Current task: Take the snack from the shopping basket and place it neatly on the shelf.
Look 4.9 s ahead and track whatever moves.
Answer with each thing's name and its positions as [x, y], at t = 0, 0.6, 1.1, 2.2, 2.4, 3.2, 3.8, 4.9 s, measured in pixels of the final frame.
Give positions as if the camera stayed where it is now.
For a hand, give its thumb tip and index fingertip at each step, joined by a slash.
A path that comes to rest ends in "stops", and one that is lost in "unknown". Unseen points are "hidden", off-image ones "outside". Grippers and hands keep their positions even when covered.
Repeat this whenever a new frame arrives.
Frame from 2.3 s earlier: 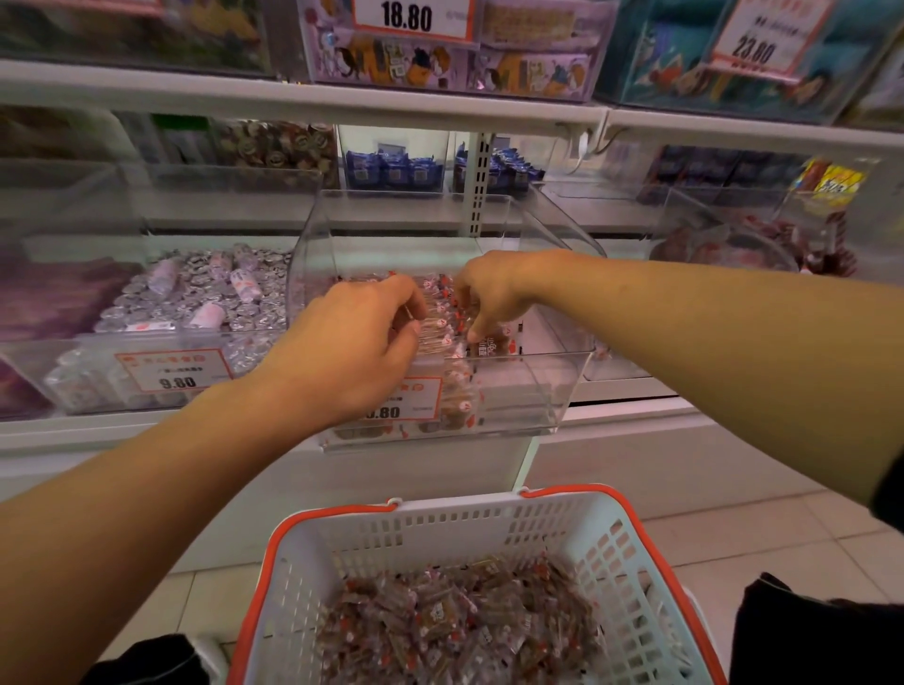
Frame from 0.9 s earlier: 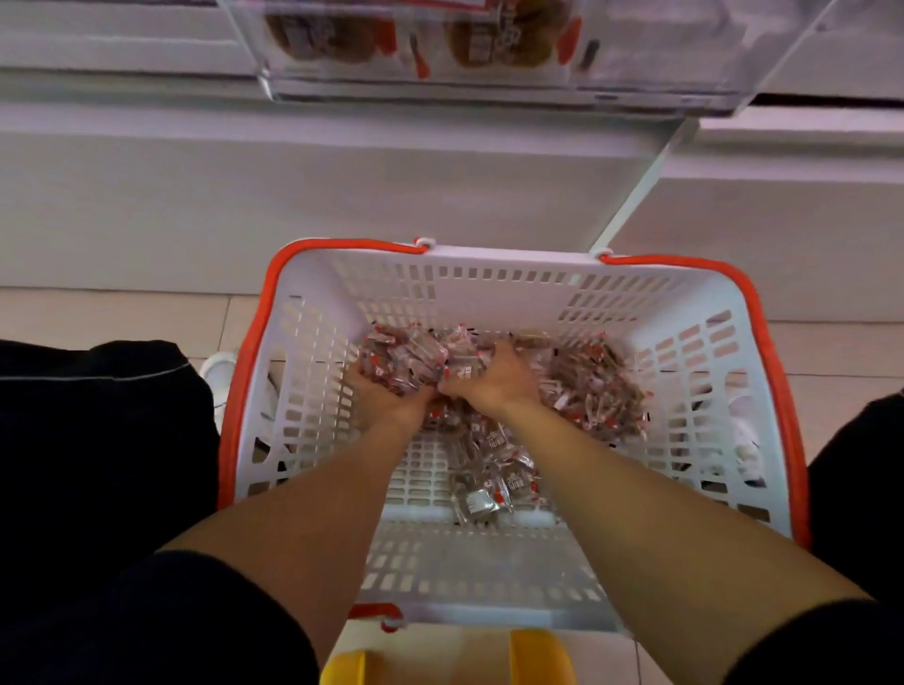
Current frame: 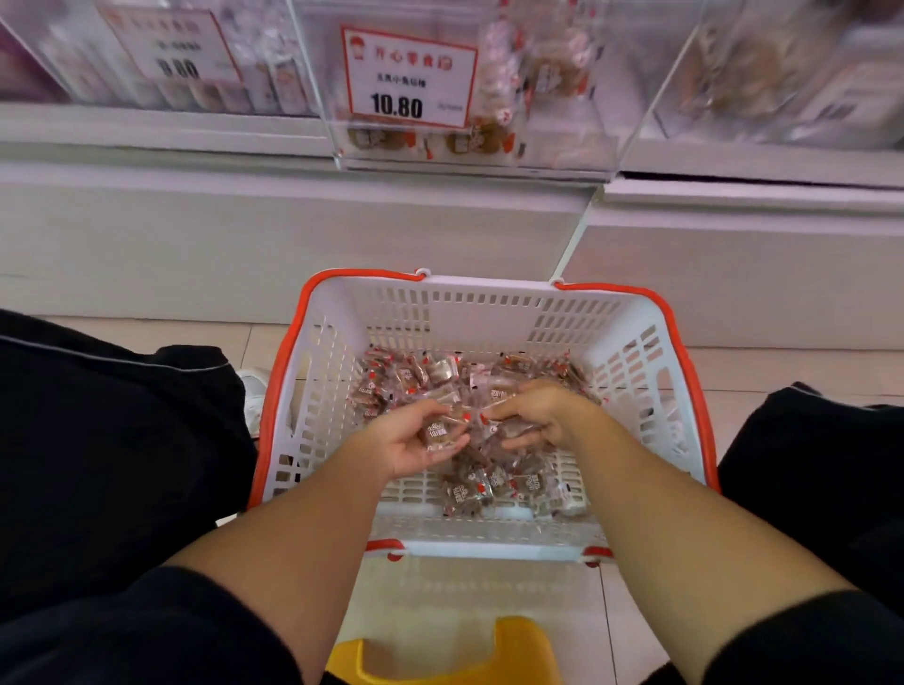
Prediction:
bunch of clear-wrapped brown snacks: [466, 422] [478, 317] [544, 114] [613, 95] outside [550, 71] [557, 73] [566, 91]
left hand: [453, 415]/[456, 403] [472, 307]/[481, 311] [489, 149]/[589, 129] [655, 43]/[644, 50] outside outside outside outside
right hand: [481, 421]/[493, 403] [502, 341]/[519, 322] [587, 117]/[602, 64] [603, 108]/[588, 6] outside [568, 95]/[562, 34] [565, 90]/[554, 41] [588, 10]/outside

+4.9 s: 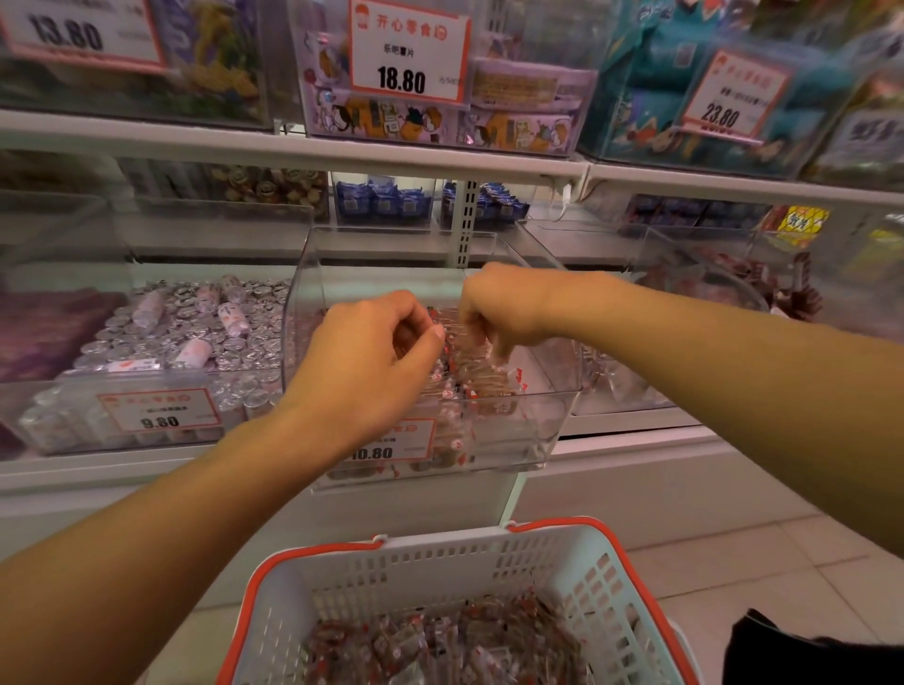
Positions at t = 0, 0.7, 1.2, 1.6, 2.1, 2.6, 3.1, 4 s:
bunch of clear-wrapped brown snacks: hidden hidden hidden outside outside [461, 666] [469, 563] [497, 495]
left hand: [446, 325]/[437, 344] outside outside outside outside [430, 654]/[442, 659] [424, 602]/[442, 594] [519, 511]/[549, 550]
right hand: [499, 359]/[485, 342] outside/[500, 669] outside outside outside [477, 679]/[462, 659] [498, 606]/[483, 592] [537, 540]/[513, 460]

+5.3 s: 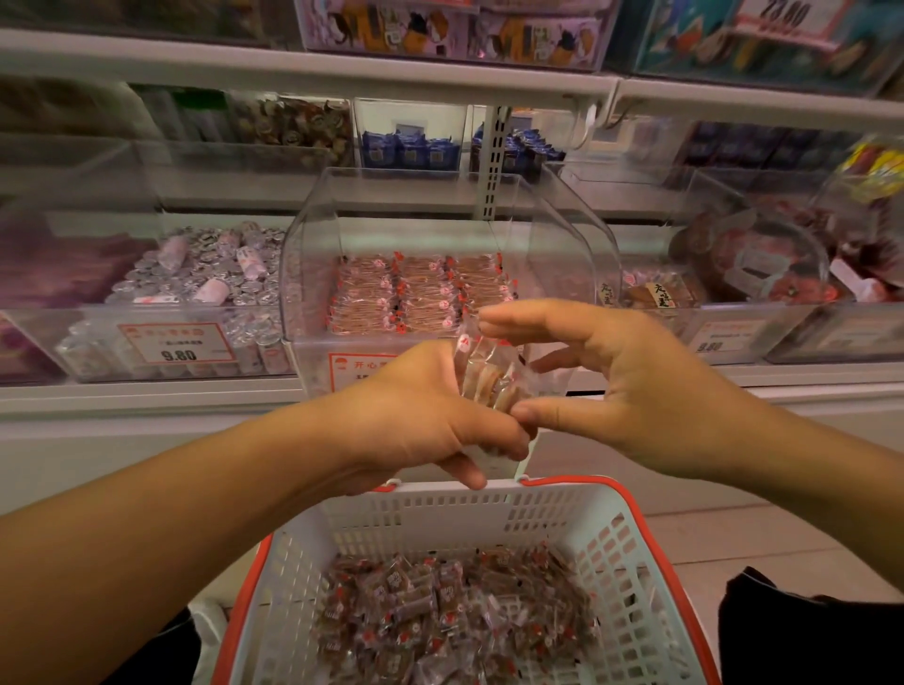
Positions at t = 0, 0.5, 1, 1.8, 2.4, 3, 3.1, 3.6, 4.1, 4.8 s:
bunch of clear-wrapped brown snacks: [489, 381] [530, 271] [500, 352] [504, 365] stops
bunch of clear-wrapped brown snacks: hidden hidden hidden hidden hidden hidden hidden outside [438, 644] [439, 631]
left hand: [525, 457]/[531, 424] [495, 285]/[493, 240] [438, 321]/[439, 314] [436, 267]/[421, 282] [409, 683]/[405, 632] outside outside outside outside [437, 635]/[456, 644]
right hand: [509, 412]/[480, 310] [529, 298]/[522, 263] [508, 359]/[509, 327] [474, 298]/[475, 292] outside/[504, 660] outside outside outside [461, 622]/[459, 623] [452, 608]/[440, 579]

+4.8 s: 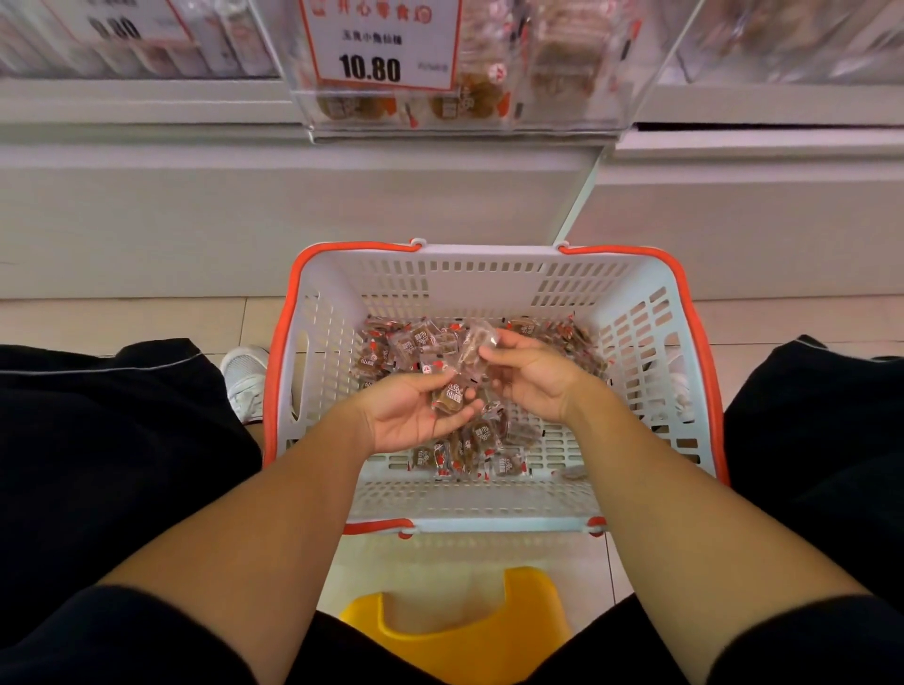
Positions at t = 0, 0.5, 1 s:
left hand: [461, 376]/[479, 385] [477, 380]/[491, 381] [491, 408]/[464, 360]
right hand: [476, 357]/[466, 335] [470, 382]/[448, 349] [472, 378]/[438, 335]

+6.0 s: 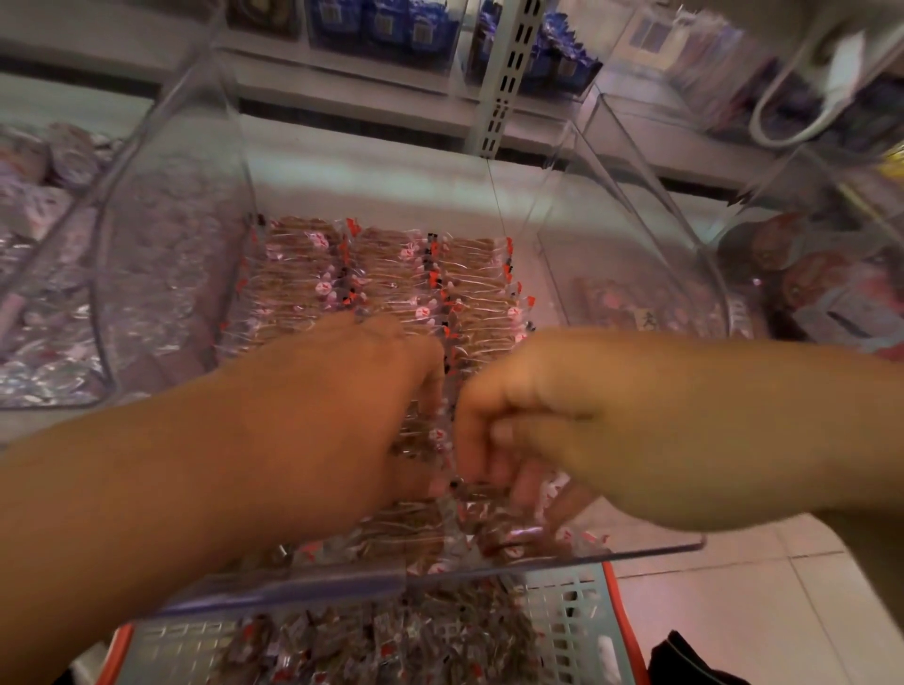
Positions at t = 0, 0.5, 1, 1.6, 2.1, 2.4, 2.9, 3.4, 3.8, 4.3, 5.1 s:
bunch of clear-wrapped brown snacks: hidden hidden [511, 496] [499, 481] stops
left hand: [476, 523]/[440, 413] [502, 511]/[447, 391] [485, 482]/[426, 312] [370, 408]/[339, 292] outside outside [343, 662]/outside outside outside/[351, 673] outside outside

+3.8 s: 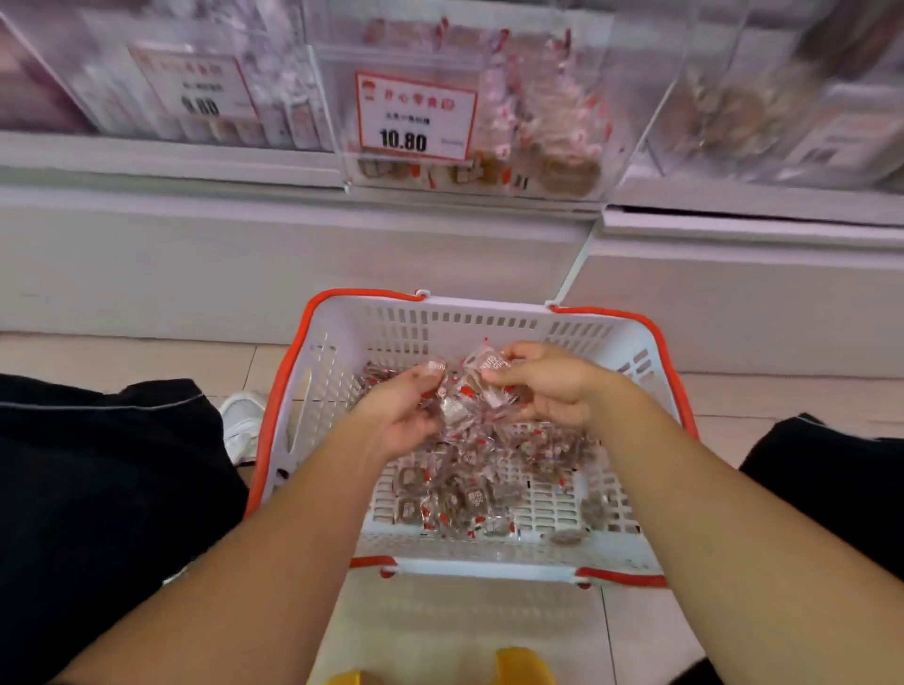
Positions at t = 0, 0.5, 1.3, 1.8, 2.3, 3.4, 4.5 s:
bunch of clear-wrapped brown snacks: [469, 387] [497, 283] [533, 198] [515, 176] [508, 193] outside [409, 3]
left hand: [444, 382]/[452, 373] [464, 306]/[473, 296] [506, 210]/[525, 207] [527, 159]/[568, 206] [521, 213]/[544, 243] [330, 4]/[306, 58] [328, 9]/[297, 54]
right hand: [482, 381]/[479, 366] [547, 293]/[525, 282] [577, 223]/[540, 209] [571, 212]/[541, 153] [537, 233]/[494, 134] [387, 16]/outside [420, 13]/outside

